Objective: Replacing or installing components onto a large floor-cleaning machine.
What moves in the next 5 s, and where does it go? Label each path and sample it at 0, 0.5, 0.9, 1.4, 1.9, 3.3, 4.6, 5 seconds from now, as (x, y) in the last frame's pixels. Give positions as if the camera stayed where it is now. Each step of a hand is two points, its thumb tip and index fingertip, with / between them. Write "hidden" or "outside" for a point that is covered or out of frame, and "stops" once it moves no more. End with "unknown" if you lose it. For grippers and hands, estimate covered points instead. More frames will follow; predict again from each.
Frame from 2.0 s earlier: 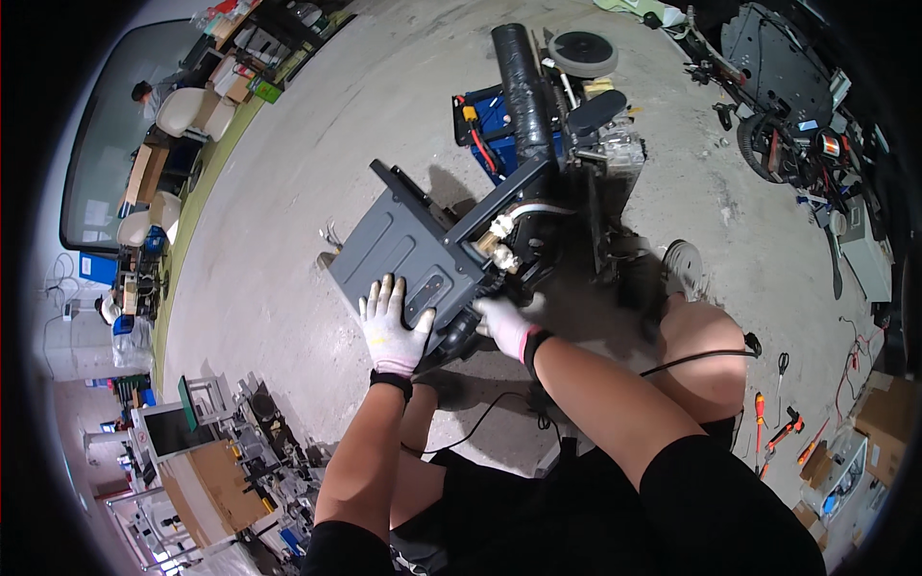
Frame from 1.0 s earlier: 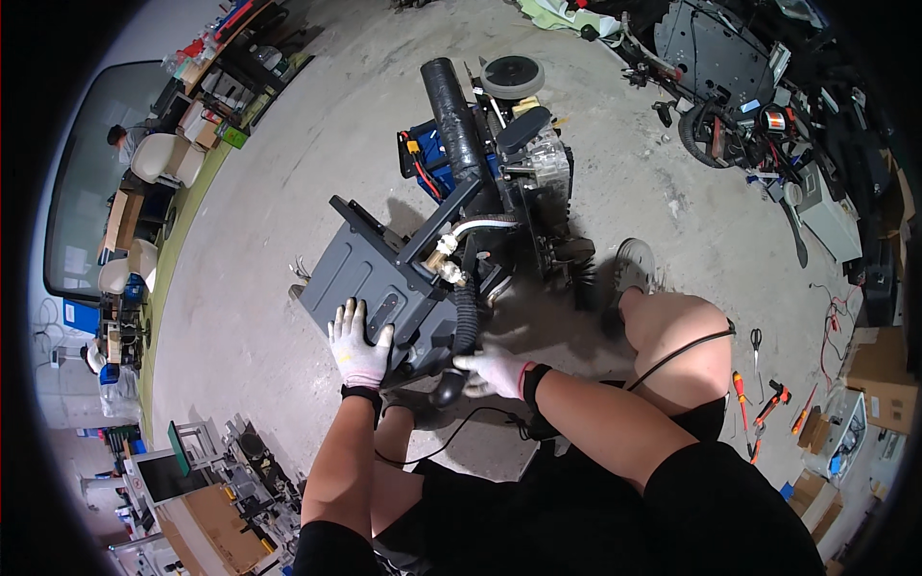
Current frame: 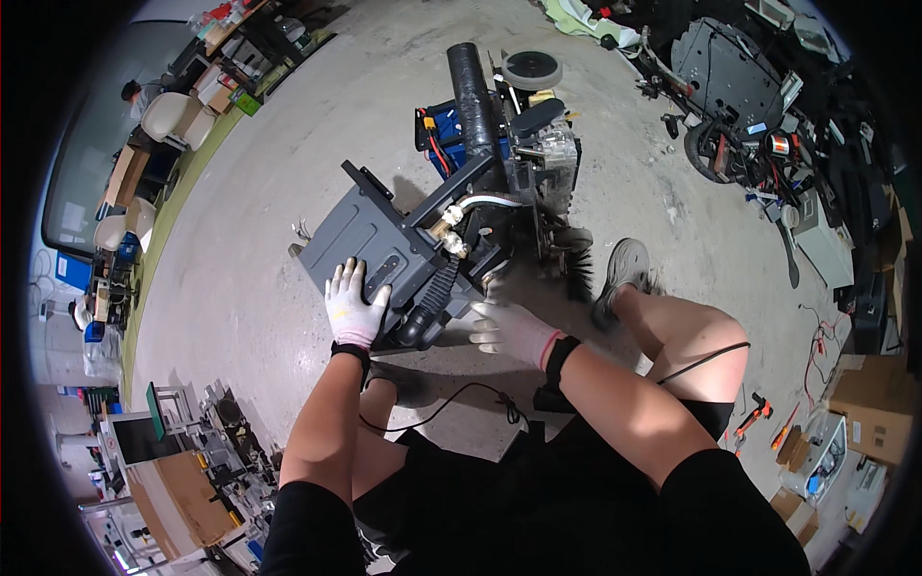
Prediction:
black corrugated hose with elbow: (435, 294) (433, 294) (459, 284) (492, 271) (475, 267) (406, 187) (398, 167) (380, 191)
left hand: (382, 288)/(358, 261) (439, 334)/(406, 312) (453, 293)/(460, 298) (408, 276)/(400, 249) (379, 277)/(359, 250) (376, 282)/(357, 256) (396, 270)/(369, 251) (395, 271)/(369, 251)
right hand: (478, 308)/(470, 314) (463, 333)/(480, 331) (455, 332)/(478, 306) (488, 293)/(510, 282) (472, 296)/(483, 291) (429, 289)/(437, 256) (395, 141)/(391, 156) (419, 130)/(425, 142)

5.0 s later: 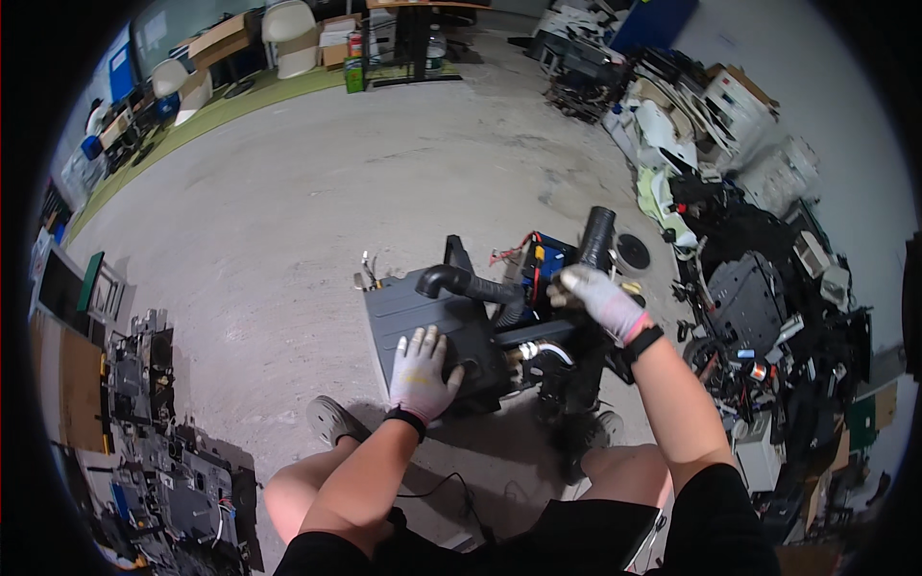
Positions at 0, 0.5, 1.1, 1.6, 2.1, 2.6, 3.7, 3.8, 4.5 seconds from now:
left hand: (458, 368)/(441, 335) (443, 361)/(432, 330) (432, 356)/(422, 332) (435, 362)/(425, 336) (431, 372)/(427, 341) (439, 385)/(421, 347) (425, 398)/(421, 351) (425, 398)/(421, 351) (441, 402)/(420, 350)
right hand: (563, 276)/(553, 283) (609, 395)/(609, 390) (618, 400)/(613, 395) (509, 375)/(506, 376) (507, 346)/(503, 350) (502, 350)/(499, 353) (496, 350)/(493, 348) stops

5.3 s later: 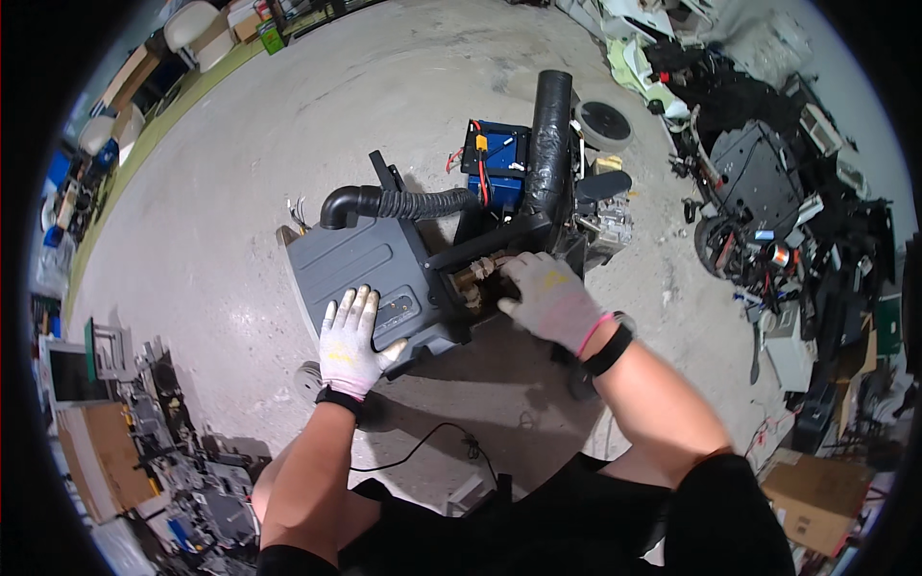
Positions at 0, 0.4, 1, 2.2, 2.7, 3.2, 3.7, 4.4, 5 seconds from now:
left hand: (399, 344)/(370, 293) (404, 345)/(375, 294) (405, 347)/(376, 293) (401, 346)/(377, 287) (399, 340)/(373, 286) (458, 313)/(462, 269) (444, 312)/(454, 285) (442, 308)/(456, 281) (453, 307)/(460, 275)
right hand: (507, 300)/(512, 272) (514, 283)/(502, 261) (513, 284)/(516, 273) (513, 279)/(523, 274) (517, 280)/(517, 262) (537, 248)/(525, 241) (535, 245)/(521, 270) (536, 243)/(523, 264) (516, 261)/(515, 271)

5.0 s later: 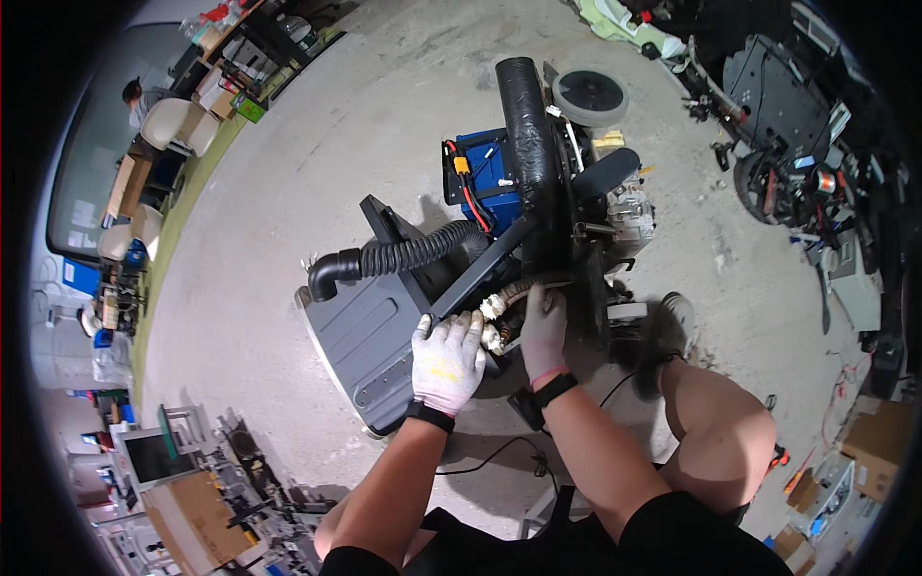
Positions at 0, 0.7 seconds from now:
left hand: (477, 350)/(476, 315) (491, 337)/(492, 316)
right hand: (535, 282)/(541, 288) (560, 312)/(571, 293)

